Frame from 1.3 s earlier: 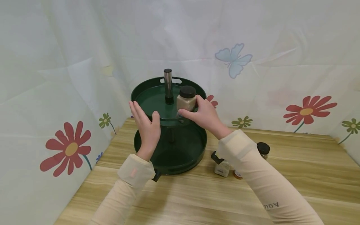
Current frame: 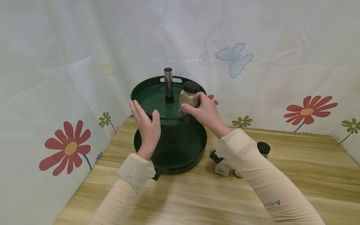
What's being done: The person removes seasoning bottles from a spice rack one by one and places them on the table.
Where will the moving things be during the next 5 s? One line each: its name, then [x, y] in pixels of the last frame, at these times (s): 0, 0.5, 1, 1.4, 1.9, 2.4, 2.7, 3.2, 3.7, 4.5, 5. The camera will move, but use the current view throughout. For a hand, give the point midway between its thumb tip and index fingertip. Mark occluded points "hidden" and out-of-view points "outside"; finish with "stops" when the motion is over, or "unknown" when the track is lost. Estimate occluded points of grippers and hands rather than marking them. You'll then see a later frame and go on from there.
square seasoning bottle with black lid and beige powder: [189, 98] [191, 95] [193, 91] [194, 90] [202, 94] [208, 103] [212, 108] [215, 117] [220, 123] [230, 133] [239, 138]
right hand: [190, 102] [192, 97] [193, 93] [194, 92] [202, 96] [208, 104] [211, 108] [215, 116] [218, 122] [229, 131] [238, 137]

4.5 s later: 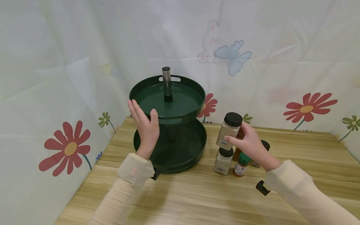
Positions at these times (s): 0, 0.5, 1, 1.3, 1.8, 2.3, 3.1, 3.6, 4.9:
square seasoning bottle with black lid and beige powder: [229, 131] [238, 137] [246, 141] [249, 143] [256, 149] [264, 154] [269, 161] [266, 165] [260, 167]
right hand: [227, 130] [236, 136] [244, 139] [248, 142] [255, 148] [262, 153] [267, 160] [265, 164] [259, 166]

